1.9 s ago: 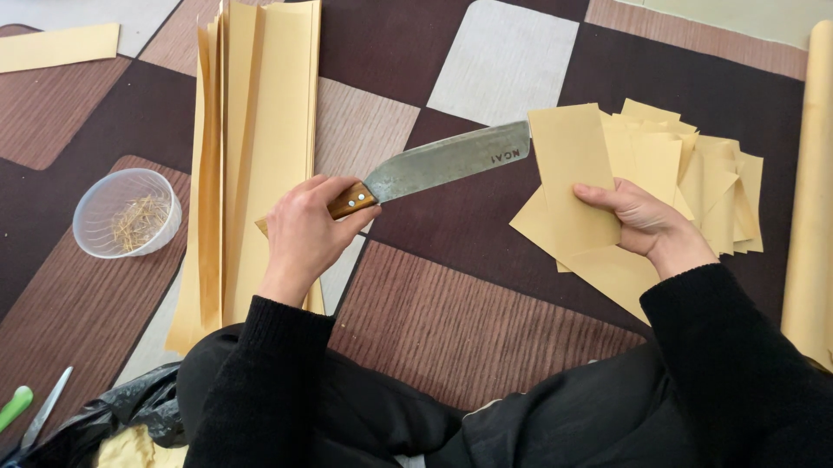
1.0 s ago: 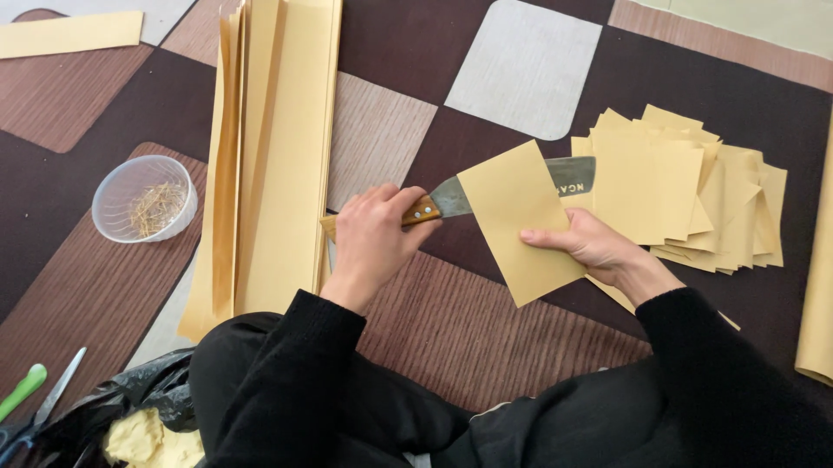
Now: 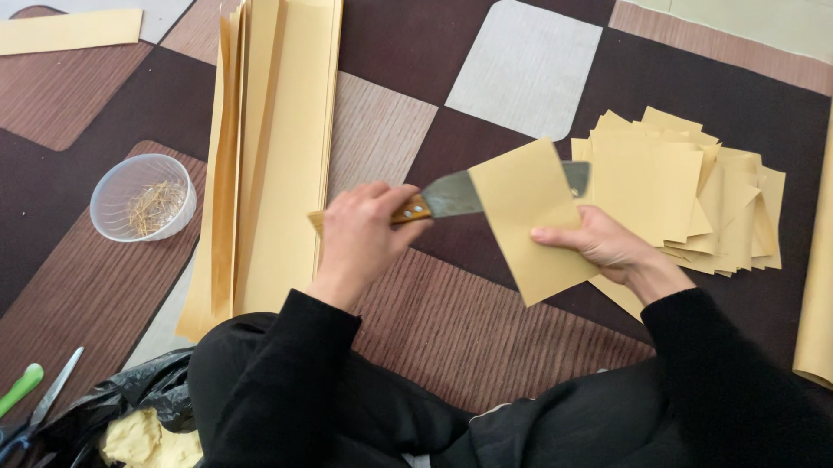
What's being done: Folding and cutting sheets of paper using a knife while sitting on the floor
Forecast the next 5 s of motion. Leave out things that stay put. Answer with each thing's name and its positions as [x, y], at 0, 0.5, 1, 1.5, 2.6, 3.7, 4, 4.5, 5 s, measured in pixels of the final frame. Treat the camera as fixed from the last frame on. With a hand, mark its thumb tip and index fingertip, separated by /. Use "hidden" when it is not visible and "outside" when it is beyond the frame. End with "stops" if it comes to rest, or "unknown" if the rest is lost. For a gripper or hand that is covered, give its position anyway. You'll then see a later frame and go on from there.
knife with wooden handle: [449, 195] [423, 184] [453, 199] [444, 192] [448, 200] [443, 197] [452, 203] [396, 189] [434, 148]
folded yellow paper sheet: [534, 221] [557, 210] [526, 229] [547, 219] [528, 240] [534, 245] [527, 257] [525, 228] [506, 224]
left hand: [419, 224]/[411, 194] [397, 217]/[385, 188] [428, 227]/[420, 196] [413, 222]/[404, 192] [424, 228]/[417, 196] [415, 227]/[407, 197] [418, 231]/[414, 201] [379, 225]/[367, 205] [486, 245]/[475, 243]
right hand: [538, 236]/[540, 227] [561, 227]/[560, 219] [530, 246]/[531, 236] [551, 235]/[550, 227] [531, 255]/[533, 247] [538, 261]/[543, 254] [530, 271]/[536, 264] [532, 241]/[537, 243] [523, 228]/[519, 230]

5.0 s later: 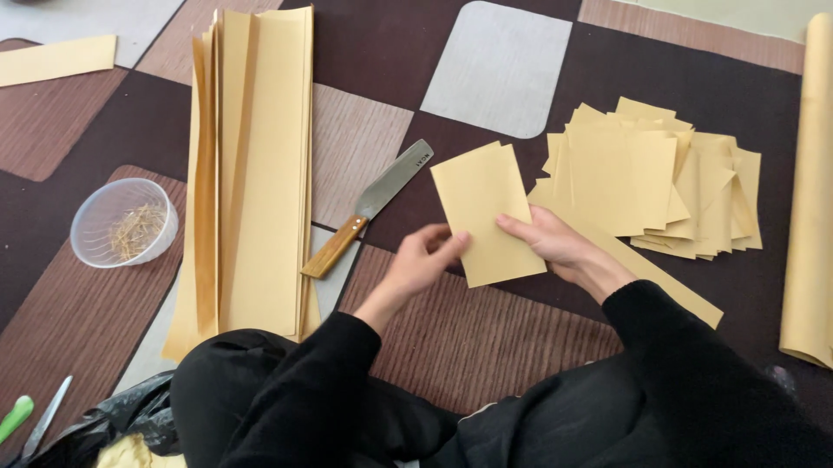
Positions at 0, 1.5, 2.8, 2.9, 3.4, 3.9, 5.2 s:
folded yellow paper sheet: [488, 214] [588, 173] stops
yellow paper strip: [629, 261] [600, 273] [433, 210] [440, 212] [459, 221] [471, 219] [468, 224]
left hand: [464, 237]/[455, 235] [467, 268]/[461, 256] [378, 185]/[376, 169] [417, 198]/[415, 172] [489, 261]/[478, 225] [447, 233]/[441, 203] [435, 238]/[437, 212]
right hand: [500, 217]/[498, 220] [559, 254]/[575, 215] [509, 219]/[511, 227] [504, 224]/[507, 231] [507, 223]/[505, 232] [513, 227]/[515, 236] [515, 229]/[515, 239]

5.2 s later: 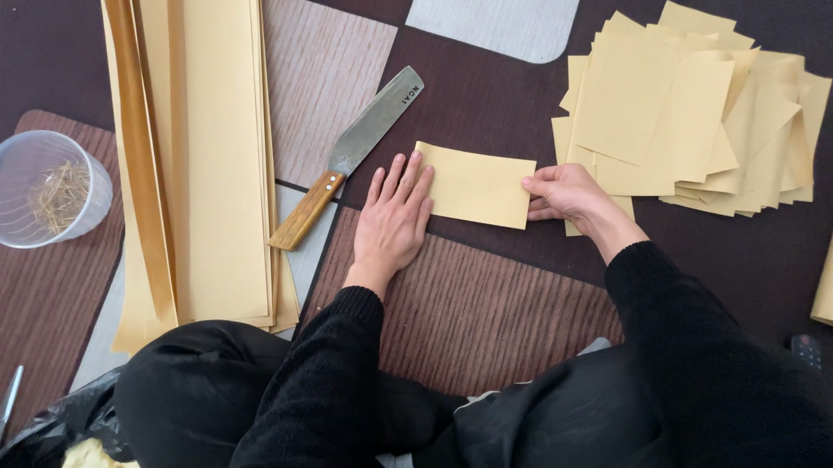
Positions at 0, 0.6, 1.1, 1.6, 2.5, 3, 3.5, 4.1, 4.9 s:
left hand: [430, 200]/[432, 166] [430, 201]/[432, 166] [428, 202]/[432, 166] [428, 202]/[432, 167] [431, 204]/[434, 169] [436, 206]/[440, 171] [439, 206]/[439, 167] [433, 249]/[434, 209] [442, 244]/[433, 206]
right hand: [527, 179]/[526, 190] [526, 180]/[526, 189] [524, 182]/[524, 190] [523, 182]/[524, 191] [525, 186]/[528, 194] [467, 183]/[461, 163] [447, 191]/[437, 162] [450, 186]/[446, 161] [446, 171]/[436, 144]

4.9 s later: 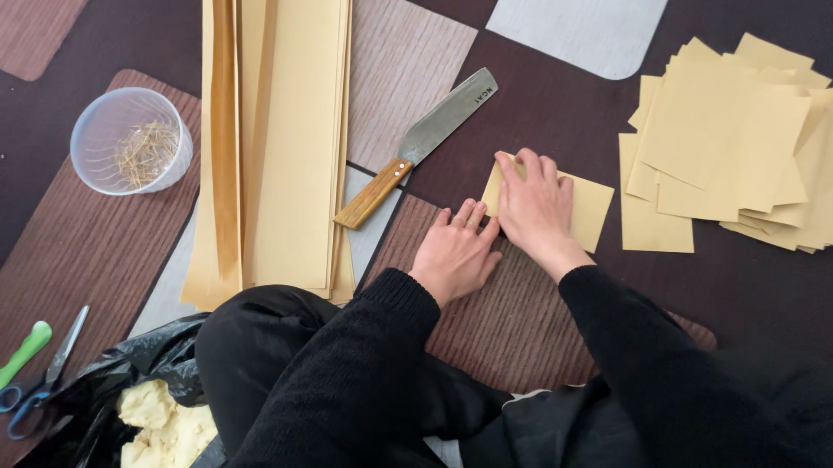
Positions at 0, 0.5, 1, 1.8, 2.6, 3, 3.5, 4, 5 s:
knife with wooden handle: [418, 144] [418, 144] [418, 144] [418, 144] [427, 133] [422, 68] [417, 140] [431, 152] [500, 171]
yellow paper strip: [547, 203] [545, 202] [551, 241] [570, 241] [597, 187] [649, 159] [666, 151] [661, 153] [605, 193]
left hand: [496, 255]/[490, 217] [495, 254]/[494, 218] [478, 231]/[465, 192] [499, 193]/[496, 193] [403, 177]/[394, 130] [414, 121]/[372, 94] [398, 186]/[367, 152] [404, 195]/[378, 155] [471, 204]/[450, 164]
right hand: [507, 185]/[499, 157] [530, 197]/[544, 156] [546, 243]/[554, 226] [573, 253]/[575, 248] [621, 196]/[606, 196] [670, 172]/[652, 173] [687, 163]/[667, 165] [684, 163]/[665, 166] [616, 207]/[613, 208]

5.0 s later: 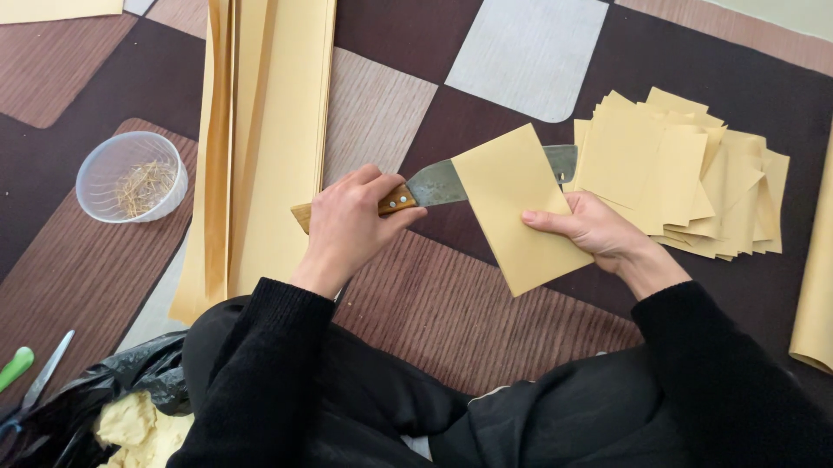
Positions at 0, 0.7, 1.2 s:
knife with wooden handle: [433, 186] [422, 185] [409, 180]
yellow paper strip: [522, 209] [538, 203] [543, 205]
left hand: [416, 216]/[399, 186] [403, 216]/[387, 188] [390, 211]/[374, 182]
right hand: [530, 218]/[531, 222] [548, 214]/[549, 213] [551, 215]/[551, 215]

